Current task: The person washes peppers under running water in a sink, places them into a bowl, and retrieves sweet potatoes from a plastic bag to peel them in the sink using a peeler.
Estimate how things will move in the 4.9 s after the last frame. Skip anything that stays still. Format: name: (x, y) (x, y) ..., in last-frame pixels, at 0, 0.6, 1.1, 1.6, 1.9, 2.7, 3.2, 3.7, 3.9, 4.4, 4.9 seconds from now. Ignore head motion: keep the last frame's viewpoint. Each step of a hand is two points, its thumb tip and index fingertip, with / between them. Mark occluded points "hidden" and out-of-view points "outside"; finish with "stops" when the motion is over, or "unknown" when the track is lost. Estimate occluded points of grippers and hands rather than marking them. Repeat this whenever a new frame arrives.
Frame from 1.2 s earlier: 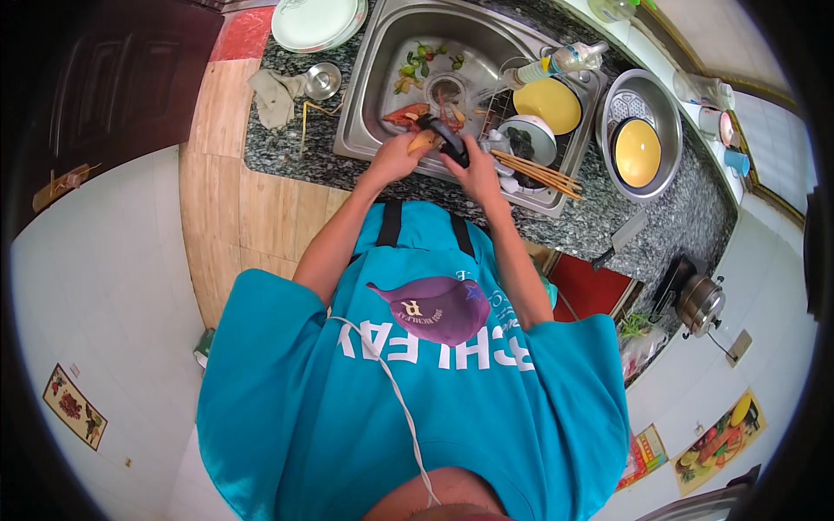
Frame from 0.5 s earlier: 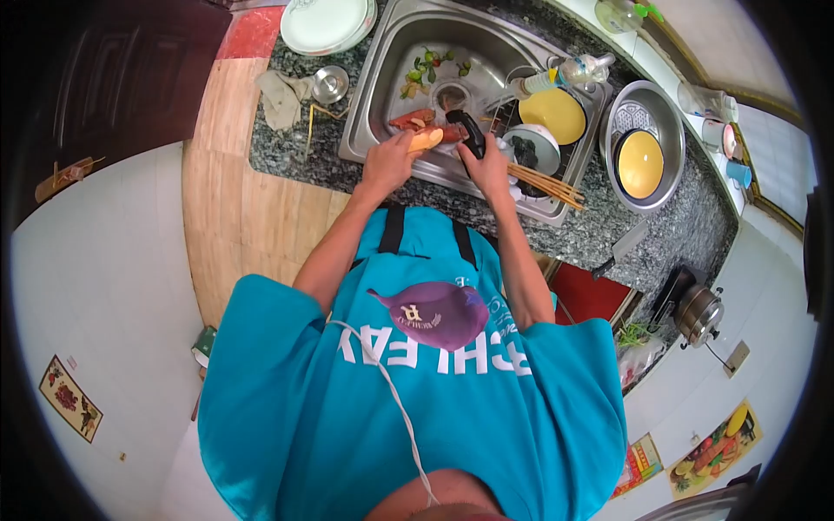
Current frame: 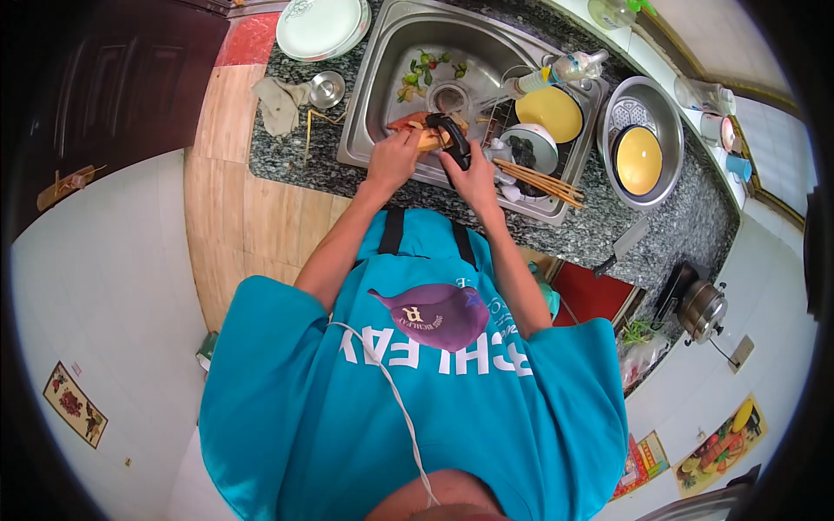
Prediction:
peeled sweet potato: (426, 141) (426, 143) (428, 144) (421, 146) (416, 144) (420, 153) (416, 149) (412, 147) (418, 152) stops
left hand: (418, 152)/(418, 131) (420, 153)/(418, 139) (416, 155)/(418, 136) (412, 156)/(413, 140) (407, 156)/(404, 138) (415, 154)/(419, 162) (411, 143)/(412, 161) (403, 143)/(418, 161) (410, 141)/(425, 159) (408, 142)/(423, 161) (409, 147)/(424, 170)
right hand: (445, 155)/(464, 150) (437, 160)/(457, 156) (453, 156)/(472, 153) (438, 154)/(458, 148) (448, 155)/(469, 149) (456, 154)/(473, 152) (455, 152)/(472, 143) (453, 155)/(471, 152) (436, 161)/(455, 148) (452, 157)/(469, 150) (442, 148)/(446, 139)

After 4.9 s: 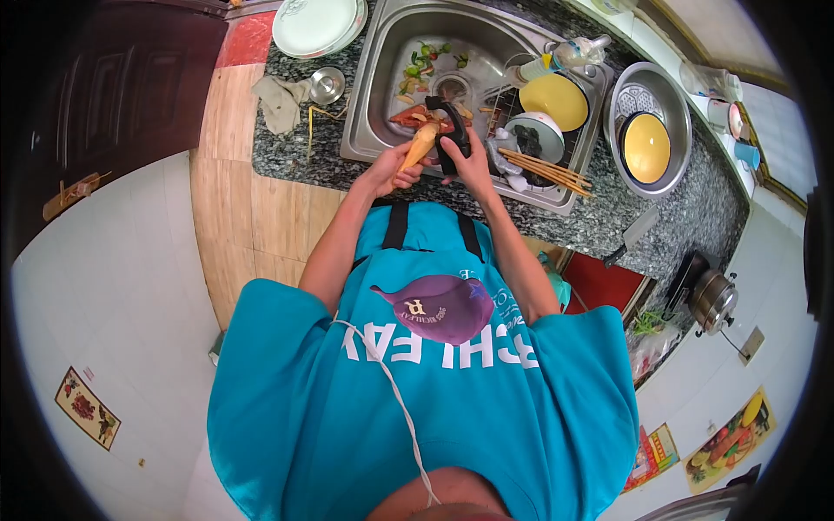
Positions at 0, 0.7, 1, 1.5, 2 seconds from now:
left hand: (412, 139)/(428, 163) (417, 132)/(426, 159) (409, 133)/(420, 162) (412, 131)/(422, 159) (422, 135)/(409, 146)
right hand: (445, 140)/(449, 131) (439, 155)/(454, 140) (461, 149)/(478, 142) (445, 146)/(462, 132) (448, 155)/(464, 148)

